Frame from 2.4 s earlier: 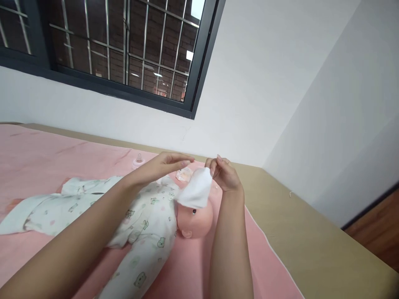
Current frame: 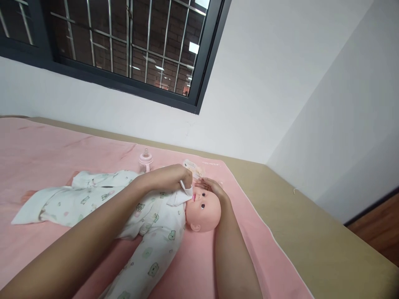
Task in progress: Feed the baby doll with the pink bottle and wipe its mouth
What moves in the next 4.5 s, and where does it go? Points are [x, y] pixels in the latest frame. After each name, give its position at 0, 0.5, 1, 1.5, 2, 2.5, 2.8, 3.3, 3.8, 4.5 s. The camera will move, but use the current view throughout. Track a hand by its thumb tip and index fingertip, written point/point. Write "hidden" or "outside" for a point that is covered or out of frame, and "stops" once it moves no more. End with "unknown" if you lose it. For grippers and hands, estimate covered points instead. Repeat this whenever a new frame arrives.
left hand: [174, 185]/[186, 194] [175, 188]/[186, 200] [182, 181]/[192, 188] [187, 185]/[195, 193] [184, 188]/[193, 197] [184, 183]/[192, 189] [184, 183]/[190, 189] [182, 184]/[187, 191] [184, 189]/[191, 196] [184, 187]/[190, 195]

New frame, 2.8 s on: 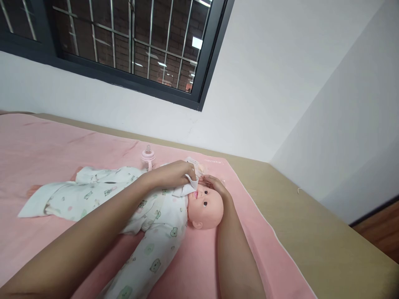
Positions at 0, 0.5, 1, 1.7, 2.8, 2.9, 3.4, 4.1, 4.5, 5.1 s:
white wiping cloth: [188, 186] [187, 188] [187, 193] [188, 193] [189, 191] [189, 192] [190, 159] [175, 141] [178, 143] [212, 159]
left hand: [186, 180]/[193, 187] [185, 181]/[190, 188] [186, 186]/[193, 193] [186, 185]/[192, 193] [189, 184]/[196, 192] [189, 185]/[196, 192] [180, 169]/[189, 176] [170, 154]/[180, 161] [165, 145]/[174, 150] [137, 125]/[145, 131]
right hand: [203, 178]/[202, 176] [204, 177]/[202, 176] [203, 177]/[203, 176] [203, 177]/[202, 176] [202, 178]/[202, 177] [202, 178]/[202, 176] [213, 160]/[213, 161] [184, 165]/[181, 145] [207, 157]/[209, 161] [228, 161]/[218, 158]

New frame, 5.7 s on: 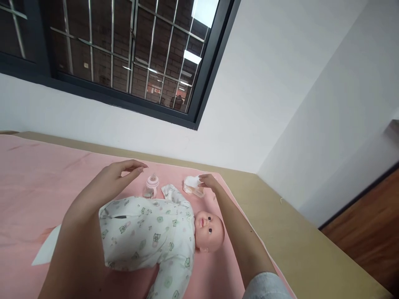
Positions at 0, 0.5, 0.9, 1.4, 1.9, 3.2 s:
pink baby bottle: [152, 186] [152, 186] [152, 186] [152, 186] [153, 186] [190, 208]
clear bottle cap: hidden hidden [218, 203] [219, 203] [219, 203] [212, 189]
left hand: [145, 167]/[147, 168] [144, 167]/[146, 167] [157, 161]/[161, 158] [144, 186]/[139, 171] [154, 190]/[155, 178] [189, 217]/[190, 187]
right hand: [199, 180]/[197, 177] [213, 184]/[209, 182] [220, 204]/[224, 196] [221, 203]/[224, 197] [222, 201]/[224, 196] [208, 201]/[212, 179]

